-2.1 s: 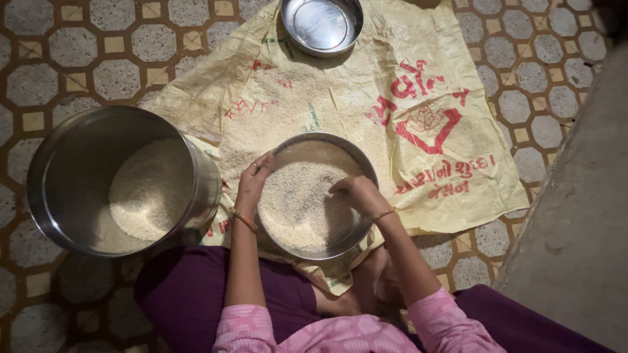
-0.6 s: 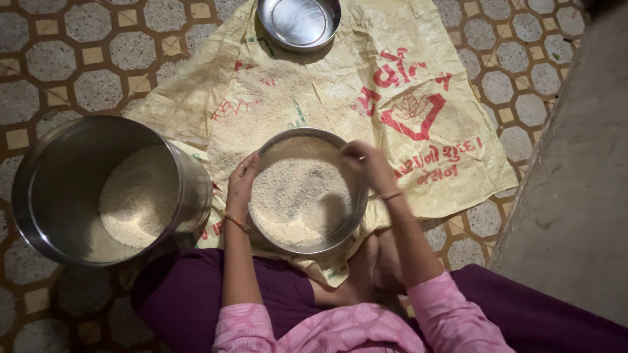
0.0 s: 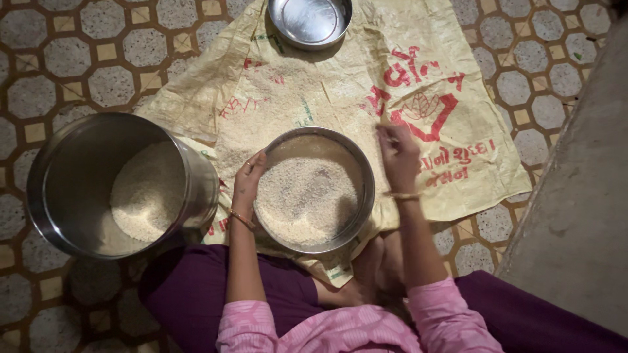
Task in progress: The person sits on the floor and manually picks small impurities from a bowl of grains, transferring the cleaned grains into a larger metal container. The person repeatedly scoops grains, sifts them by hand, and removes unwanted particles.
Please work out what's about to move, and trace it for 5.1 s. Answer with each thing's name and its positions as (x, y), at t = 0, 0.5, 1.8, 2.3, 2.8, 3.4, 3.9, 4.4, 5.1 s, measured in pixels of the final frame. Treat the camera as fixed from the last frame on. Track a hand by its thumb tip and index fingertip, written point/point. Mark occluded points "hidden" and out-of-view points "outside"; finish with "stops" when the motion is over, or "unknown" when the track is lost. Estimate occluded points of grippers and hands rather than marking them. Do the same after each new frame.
right hand: (379, 136)/(378, 127) (283, 198)/(285, 181) (324, 180)/(313, 175) (332, 172)/(320, 156) (324, 162)/(314, 152) (317, 156)/(320, 153) (425, 133)/(409, 126) (326, 167)/(327, 155) (294, 211)/(290, 209)

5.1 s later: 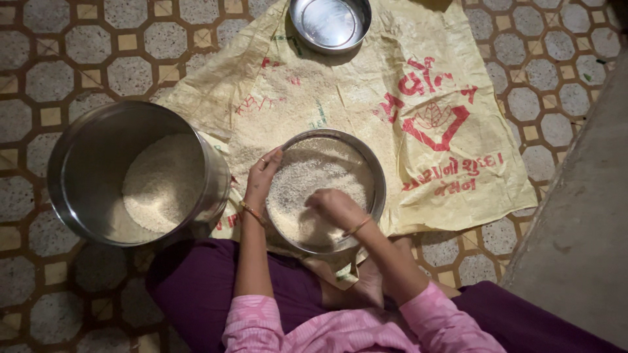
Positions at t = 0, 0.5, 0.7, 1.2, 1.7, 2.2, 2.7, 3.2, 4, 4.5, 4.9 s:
right hand: (309, 208)/(305, 206) (286, 237)/(276, 219) (311, 180)/(306, 177) (340, 203)/(321, 198) (328, 180)/(321, 168) (337, 185)/(334, 183) (333, 174)/(329, 165) (312, 199)/(308, 198) (319, 185)/(311, 177) (310, 174)/(307, 156) (340, 161)/(348, 144)

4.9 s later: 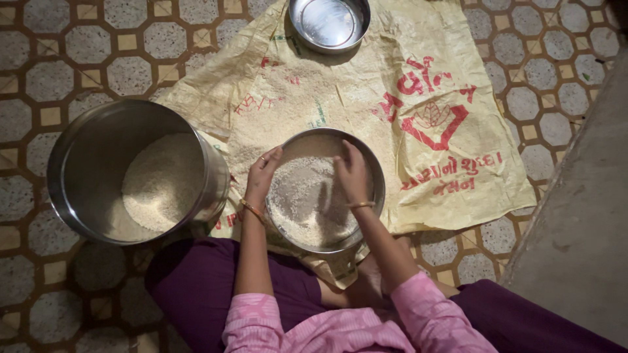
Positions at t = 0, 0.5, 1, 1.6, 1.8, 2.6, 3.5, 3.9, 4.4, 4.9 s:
right hand: (337, 159)/(345, 142) (279, 213)/(274, 204) (337, 175)/(330, 161) (312, 177)/(296, 165) (314, 182)/(301, 171) (300, 163)/(304, 160) (416, 132)/(416, 130) (327, 172)/(329, 156) (315, 159)/(324, 142) (293, 205)/(284, 201)

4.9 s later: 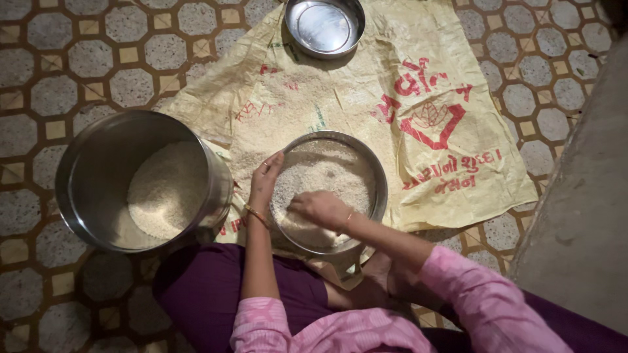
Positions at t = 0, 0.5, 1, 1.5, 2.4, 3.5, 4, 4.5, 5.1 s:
round metal sieve with grains: (328, 193) (326, 191) (331, 184) (340, 158) (333, 157) (326, 154) (326, 164) (323, 165) (326, 171)
left hand: (279, 156)/(283, 154) (279, 155)/(282, 152) (278, 156)/(281, 154) (286, 161)/(293, 156) (275, 150)/(282, 151) (269, 155)/(275, 154) (277, 156)/(276, 147) (273, 155)/(271, 146) (275, 152)/(274, 141)
right hand: (296, 212)/(287, 208) (309, 243)/(298, 234) (371, 169)/(376, 141) (394, 141)/(391, 135) (409, 138)/(388, 146) (426, 230)/(426, 218) (390, 211)/(395, 210) (301, 165)/(297, 165) (335, 197)/(328, 192)

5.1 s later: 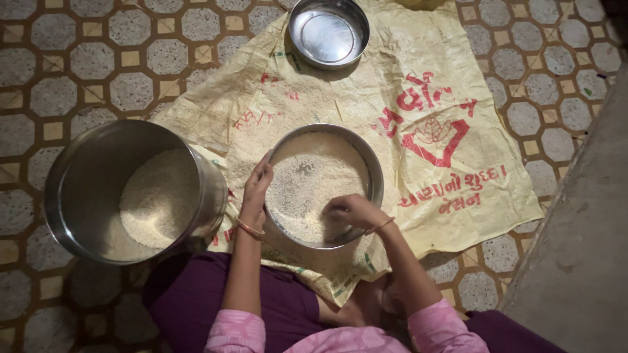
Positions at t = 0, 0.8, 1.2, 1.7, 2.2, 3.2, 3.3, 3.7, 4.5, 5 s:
right hand: (331, 214)/(324, 208) (308, 196)/(313, 195) (321, 198)/(325, 195) (311, 186)/(312, 184) (302, 186)/(304, 182) (426, 152)/(429, 146) (369, 172)/(370, 165) (281, 203)/(278, 201) (276, 219)/(271, 209) (333, 183)/(330, 170)

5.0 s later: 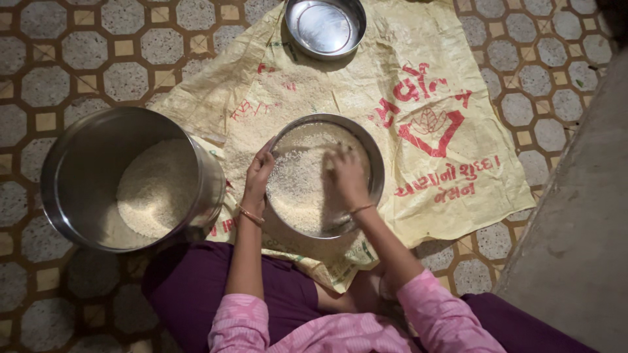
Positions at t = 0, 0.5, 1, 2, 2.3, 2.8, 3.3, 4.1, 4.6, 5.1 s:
right hand: (331, 168)/(329, 155) (320, 172)/(319, 151) (313, 198)/(309, 194) (338, 206)/(334, 203) (348, 176)/(342, 169) (340, 178)/(333, 166) (324, 195)/(317, 188) (342, 181)/(341, 159) (331, 179)/(343, 158) (334, 163)/(348, 146)

